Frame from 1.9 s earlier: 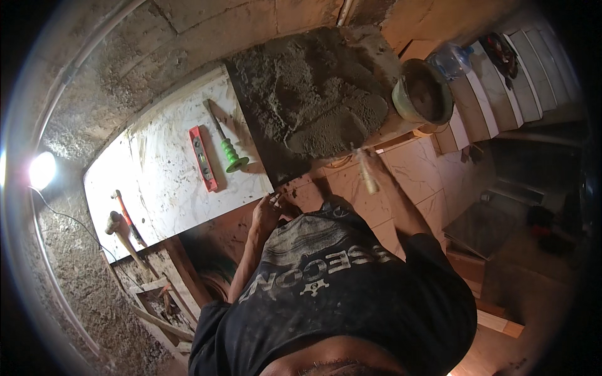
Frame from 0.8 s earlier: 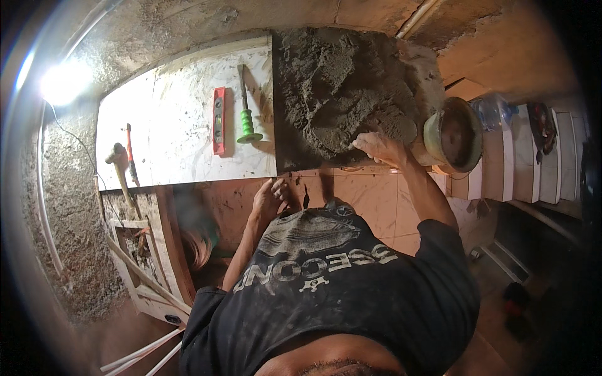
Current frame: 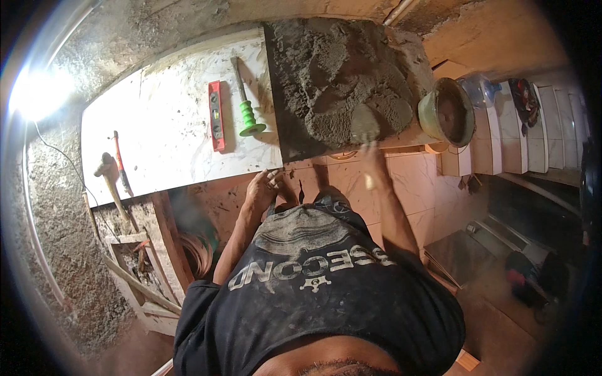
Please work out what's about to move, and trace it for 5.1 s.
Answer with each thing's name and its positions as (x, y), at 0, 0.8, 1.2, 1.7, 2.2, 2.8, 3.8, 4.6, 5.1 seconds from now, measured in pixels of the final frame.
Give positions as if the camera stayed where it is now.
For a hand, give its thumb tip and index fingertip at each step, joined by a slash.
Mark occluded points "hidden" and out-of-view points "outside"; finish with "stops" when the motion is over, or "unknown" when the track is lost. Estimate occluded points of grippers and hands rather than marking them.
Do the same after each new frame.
metal trowel with wooden handle: (366, 140) (352, 138) (353, 152) (362, 142) (361, 146) (377, 141) (335, 127) (343, 120) (382, 135)
left hand: (264, 171)/(272, 170) (257, 176)/(265, 176) (255, 175)/(264, 174) (264, 176)/(268, 177) (265, 178)/(270, 180) (270, 174)/(275, 176) (263, 183)/(269, 180) (278, 173)/(285, 173) (266, 177)/(274, 175)
right hand: (360, 144)/(363, 146) (359, 141)/(360, 148) (356, 162)/(363, 162) (368, 150)/(374, 151) (362, 157)/(367, 152) (375, 145)/(375, 150) (338, 135)/(338, 135) (337, 129)/(344, 130) (379, 142)/(382, 142)

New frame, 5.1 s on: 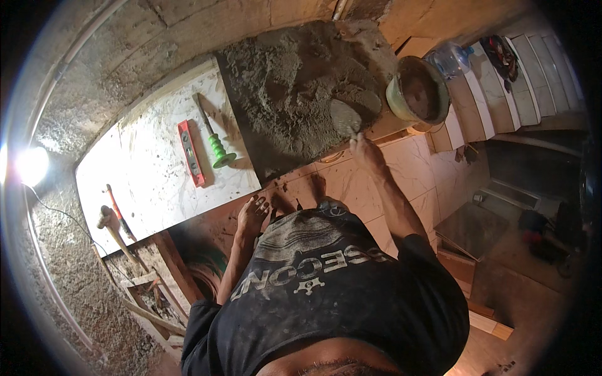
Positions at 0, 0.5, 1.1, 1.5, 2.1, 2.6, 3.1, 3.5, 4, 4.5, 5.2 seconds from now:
metal trowel with wooden handle: (353, 133) (339, 143) (363, 126) (318, 153) (373, 131) (362, 111) (351, 111) (379, 132) (384, 164) (380, 138) (366, 111)
green mortar bucket: (419, 92) (419, 92) (419, 92) (419, 92) (419, 92) (419, 92) (419, 92) (419, 92) (416, 91) (415, 77) (416, 73)
left hand: (251, 200)/(259, 196) (259, 194)/(266, 192) (256, 201)/(262, 198) (261, 197)/(267, 194) (259, 197)/(265, 196) (261, 197)/(267, 192) (265, 195)/(271, 192) (287, 181)/(286, 173) (411, 105)/(395, 99) (394, 70)/(382, 62) (362, 37)/(355, 35)
right hand: (350, 140)/(355, 139) (337, 154)/(342, 151) (369, 123)/(365, 127) (328, 159)/(332, 157) (381, 141)/(383, 138) (361, 120)/(365, 116) (354, 125)/(356, 126) (379, 136)/(383, 135) (386, 178)/(387, 171) (383, 157)/(384, 152) (368, 119)/(370, 117)

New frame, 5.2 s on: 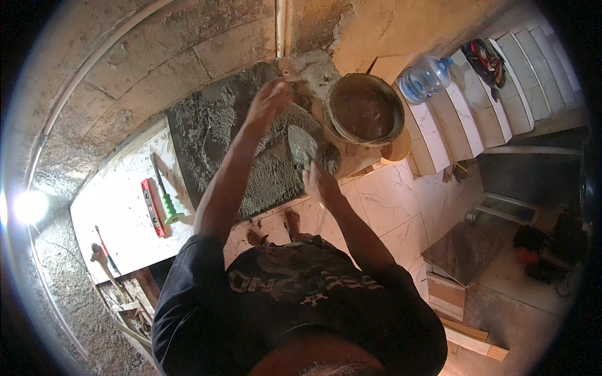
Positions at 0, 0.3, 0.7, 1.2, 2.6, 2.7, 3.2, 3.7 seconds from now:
metal trowel with wooden handle: (308, 160) (340, 178) (340, 175) (342, 178) (348, 193) (343, 192) (337, 179) (333, 176)
left hand: (282, 86)/(283, 81) (225, 191)/(228, 185) (254, 216)/(257, 211) (230, 234)/(235, 230) (291, 166)/(293, 163) (289, 167)/(291, 164) (295, 174)/(295, 168) (297, 170)/(295, 165)
right hand: (308, 170)/(314, 166) (334, 184)/(341, 183) (339, 181)/(344, 179) (347, 188)/(351, 186) (353, 200)/(355, 195) (348, 200)/(350, 194) (346, 182)/(348, 179) (341, 180)/(342, 176)

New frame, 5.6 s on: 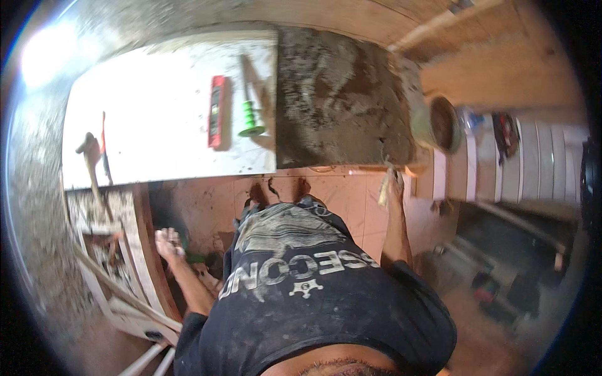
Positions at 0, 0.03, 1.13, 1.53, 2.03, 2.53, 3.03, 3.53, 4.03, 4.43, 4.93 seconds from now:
metal trowel with wooden handle: (388, 164) (387, 166) (391, 164) (406, 168) (411, 172) (414, 170) (415, 160) (393, 152) (383, 150) (389, 147) (385, 143)
left hand: (159, 230)/(162, 231) (169, 224)/(172, 223) (216, 207)/(217, 209) (217, 207)/(219, 208) (242, 195)/(241, 196) (285, 183)/(279, 181) (295, 183)/(287, 182) (296, 184)/(289, 181) (289, 187)/(283, 185) (281, 186)/(276, 185) (290, 183)/(285, 181)
right hand: (392, 167)/(391, 168) (395, 167)/(392, 168) (391, 164)/(391, 166) (405, 174)/(407, 173) (413, 178)/(414, 174) (422, 177)/(419, 176) (420, 166)/(417, 163) (399, 163)/(400, 157) (392, 161)/(392, 152) (396, 160)/(397, 150) (391, 157)/(393, 147)

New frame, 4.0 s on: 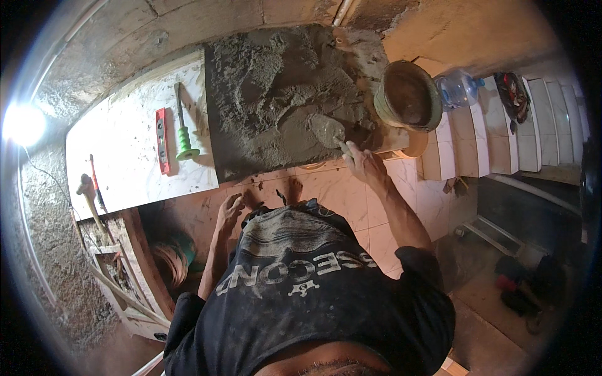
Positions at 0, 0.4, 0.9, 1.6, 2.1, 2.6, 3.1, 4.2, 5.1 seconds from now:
metal trowel with wooden handle: (340, 142) (347, 137) (337, 134) (345, 140) (360, 137) (367, 136) (371, 146) (368, 139) (368, 158)
left hand: (240, 198)/(240, 195) (233, 198)/(235, 196) (240, 194)/(241, 191) (243, 196)/(244, 194) (246, 196)/(247, 193) (256, 187)/(258, 184) (307, 140)/(303, 133) (329, 127)/(327, 118) (367, 61)/(358, 49)
right hand: (351, 153)/(353, 142) (355, 151)/(359, 138) (346, 149)/(350, 136) (355, 156)/(356, 140) (370, 150)/(372, 137) (376, 146)/(380, 134) (378, 152)/(381, 142) (377, 145)/(376, 135) (371, 178)/(376, 168)

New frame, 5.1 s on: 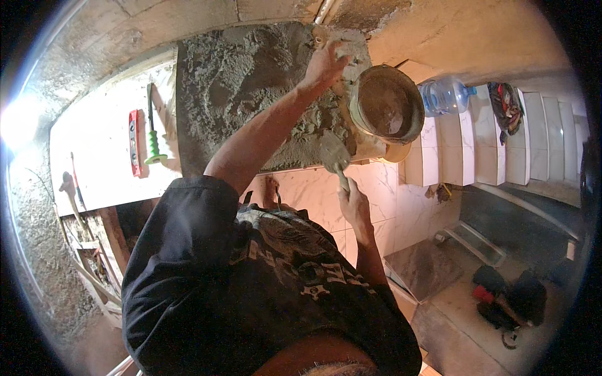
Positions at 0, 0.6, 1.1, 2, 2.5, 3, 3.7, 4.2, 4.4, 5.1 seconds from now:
metal trowel with wooden handle: (339, 168) (347, 159) (337, 153) (337, 174) (347, 162) (344, 163) (362, 189) (339, 173) (339, 162) (283, 171)
left hand: (344, 65)/(336, 52) (225, 161)/(225, 152) (232, 170)/(234, 164) (259, 171)/(260, 165) (263, 170)/(264, 164) (294, 144)/(295, 136) (317, 136)/(315, 133) (341, 89)/(335, 80) (326, 80)/(322, 71) (207, 188)/(210, 181)
right hand: (340, 189)/(346, 179) (346, 166)/(350, 158) (339, 160)/(332, 159) (350, 181)/(347, 173) (353, 175)/(358, 163) (351, 173)/(354, 163) (365, 199)/(366, 192) (341, 195)/(348, 180) (344, 184)/(352, 170) (284, 181)/(286, 179)

